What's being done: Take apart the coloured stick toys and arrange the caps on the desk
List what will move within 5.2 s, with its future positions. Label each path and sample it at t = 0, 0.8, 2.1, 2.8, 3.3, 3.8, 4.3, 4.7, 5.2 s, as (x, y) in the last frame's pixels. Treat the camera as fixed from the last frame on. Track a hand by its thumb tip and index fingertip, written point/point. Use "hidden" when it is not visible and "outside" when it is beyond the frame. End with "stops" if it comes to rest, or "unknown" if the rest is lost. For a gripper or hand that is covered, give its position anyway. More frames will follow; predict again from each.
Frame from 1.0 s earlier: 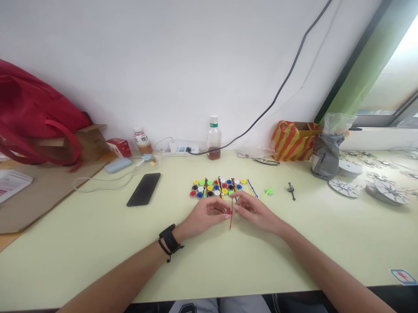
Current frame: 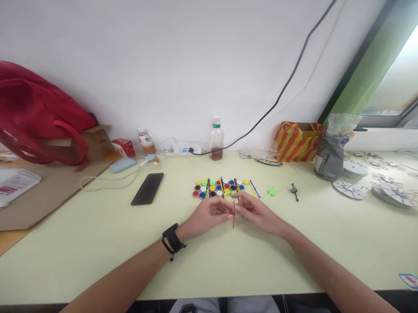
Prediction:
red stick toy with cap: (233, 213) (232, 210) (263, 185) (276, 188) (285, 191) stops
blue cap: (242, 188) (242, 188) (242, 188) (242, 188) (239, 206) (236, 227) (231, 217) (227, 210) (224, 202)
blue stick: (255, 189) (255, 189) (255, 189) (255, 189) (253, 186) (252, 184) (255, 188) (263, 184) (254, 188)
left hand: (233, 218)/(234, 211) (232, 214)/(231, 208) (232, 212)/(232, 203) (233, 215)/(232, 214) (235, 216)/(233, 216) (238, 230)/(238, 213) (236, 223)/(235, 226) (232, 213)/(231, 206) (229, 207)/(227, 202)
right hand: (236, 208)/(231, 200) (238, 207)/(231, 201) (260, 185)/(262, 188) (268, 189)/(269, 190) (248, 197)/(239, 188) (251, 193)/(248, 194) (260, 190)/(256, 191) (266, 184)/(265, 186) (255, 187)/(255, 191)

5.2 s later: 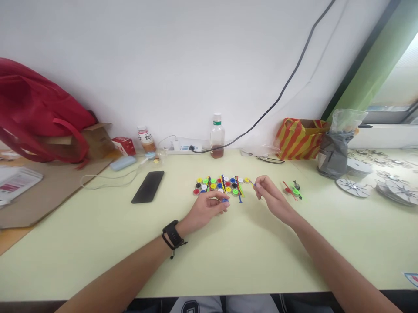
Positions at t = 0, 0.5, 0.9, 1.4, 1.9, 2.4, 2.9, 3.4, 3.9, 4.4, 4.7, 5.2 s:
blue cap: (225, 201) (228, 203) (228, 204) (228, 206) (230, 203) (232, 204) (232, 204) (250, 185) (272, 190) (280, 190) (286, 190) (286, 190)
blue stick: (255, 186) (225, 204) (225, 206) (231, 206) (232, 205) (233, 205) (233, 205) (253, 185) (271, 187) (279, 188) (285, 188) (285, 188)
left hand: (230, 205)/(228, 200) (232, 209)/(233, 201) (231, 209)/(233, 204) (232, 211)/(230, 208) (231, 208)/(229, 201) (231, 208)/(229, 202) (232, 209)/(229, 203) (231, 205)/(230, 202) (231, 208)/(231, 207) (233, 210)/(232, 211) stops
right hand: (257, 185)/(256, 189) (238, 205)/(230, 200) (237, 206)/(233, 200) (237, 205)/(234, 201) (244, 199)/(238, 188) (236, 207)/(236, 205) (236, 207)/(233, 205) (255, 187)/(253, 187) (276, 191)/(275, 195) (268, 189)/(263, 186) (260, 195)/(255, 192) (263, 193)/(259, 192)

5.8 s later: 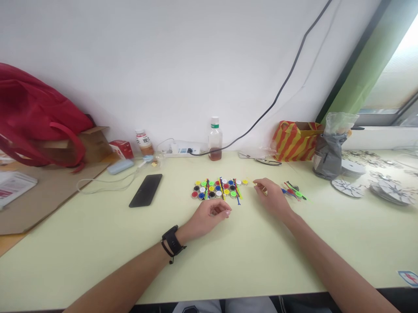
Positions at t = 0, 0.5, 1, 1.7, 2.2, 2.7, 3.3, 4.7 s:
yellow cap: (245, 183) (245, 183) (245, 183) (245, 183) (249, 189) (239, 216) (226, 211) (227, 207)
yellow stick: (259, 187) (258, 188) (257, 187) (257, 186) (257, 189) (245, 210) (242, 196) (223, 208)
left hand: (233, 213)/(231, 215) (230, 208)/(227, 208) (230, 223)/(207, 211) (231, 224)/(209, 213) (232, 217)/(209, 212) (233, 221)/(220, 215) (232, 215)/(229, 213) (231, 212)/(232, 206)
right hand: (257, 187)/(254, 185) (256, 187)/(251, 186) (256, 188)/(250, 187) (256, 186)/(251, 186) (260, 190)/(257, 191) (254, 210)/(250, 214) (246, 200)/(246, 203) (235, 210)/(233, 213)

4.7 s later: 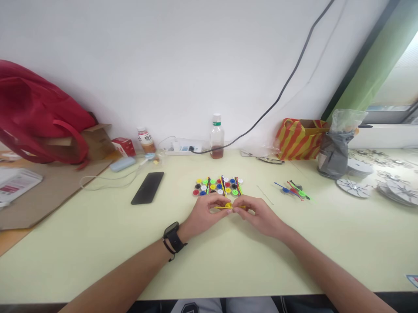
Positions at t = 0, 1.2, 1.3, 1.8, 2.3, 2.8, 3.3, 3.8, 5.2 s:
yellow cap: (228, 205) (231, 210) (232, 208) (230, 203) (232, 206) (277, 171) (275, 188) hidden hidden
yellow stick: (224, 207) (233, 208) (232, 211) (232, 207) (234, 211) (276, 170) (272, 186) hidden hidden
white cap: (240, 181) (240, 181) (240, 181) (240, 181) (240, 181) (240, 181) (240, 181) (240, 181) (248, 188)
white stick: (265, 194) (265, 194) (265, 194) (265, 194) (265, 194) (265, 194) (265, 194) hidden (255, 192)
left hand: (232, 211)/(233, 204) (234, 214)/(230, 212) (233, 212)/(230, 211) (230, 206)/(227, 200) (232, 211)/(230, 206) (234, 213)/(234, 207) (235, 215)/(234, 215) (236, 218)/(234, 217) (235, 220)/(235, 221)
right hand: (236, 209)/(235, 212) (237, 206)/(235, 206) (238, 203)/(235, 200) (239, 205)/(241, 209) (234, 208)/(234, 211) (277, 175)/(278, 175) (277, 193)/(275, 194) (265, 192)/(264, 195) (256, 189)/(262, 198)

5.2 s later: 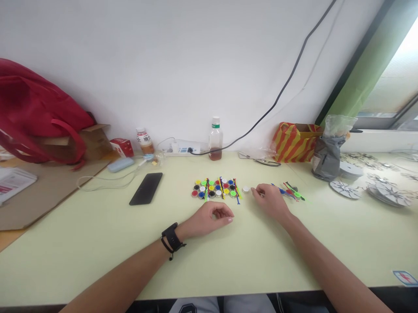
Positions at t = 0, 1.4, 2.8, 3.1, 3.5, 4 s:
white cap: (246, 189) (228, 210) (224, 204) stops
white stick: (253, 191) (236, 208) (226, 205) stops
left hand: (234, 220)/(233, 221) (233, 215)/(231, 212) (225, 210)/(231, 203) (224, 210)/(229, 203) (225, 212)/(227, 209) (225, 212)/(228, 204)
right hand: (254, 190)/(259, 199) (239, 212)/(240, 214) (231, 208)/(228, 211) (233, 207)/(230, 208) (231, 207)/(228, 206) (233, 201)/(229, 202)

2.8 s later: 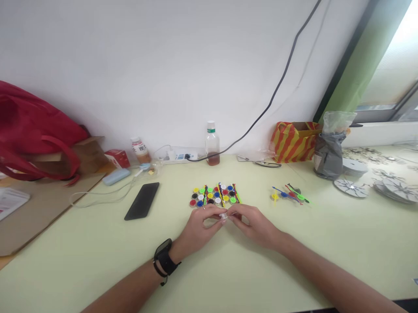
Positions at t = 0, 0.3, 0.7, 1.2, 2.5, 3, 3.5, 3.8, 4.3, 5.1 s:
red stick toy with cap: (292, 195) (292, 195) (292, 195) (292, 195) (292, 195) (292, 195) (292, 195) (292, 195) (292, 195) (278, 197)
green stick toy with cap: (300, 197) (300, 197) (300, 197) (300, 197) (300, 197) (300, 197) (300, 197) (300, 197) (300, 197) (286, 198)
black stick toy with cap: (298, 191) (298, 191) (298, 191) (298, 191) (298, 191) (298, 191) (298, 191) (298, 191) (298, 191) (281, 192)
white cap: (223, 216) (224, 216) (223, 219) (224, 216) (224, 211) (223, 211) (226, 212) (227, 215) (259, 184) (262, 199)
white stick: (226, 216) (229, 215) (229, 215) (228, 213) (227, 218) (227, 216) (228, 217) (229, 218) (257, 182) (263, 198)
left hand: (225, 221)/(231, 213) (224, 221)/(229, 213) (225, 223)/(227, 220) (225, 223)/(228, 214) (223, 215)/(223, 209) (223, 215)/(222, 209) (224, 218)/(224, 212) (226, 221)/(226, 215) (224, 218)/(225, 211) (226, 223)/(227, 225)
right hand: (232, 218)/(228, 221) (234, 217)/(231, 219) (232, 217)/(229, 216) (233, 211)/(230, 211) (238, 209)/(230, 197) (236, 209)/(231, 196) (231, 213)/(230, 213) (228, 218)/(229, 219) (261, 190)/(259, 194) (279, 187)/(283, 182)

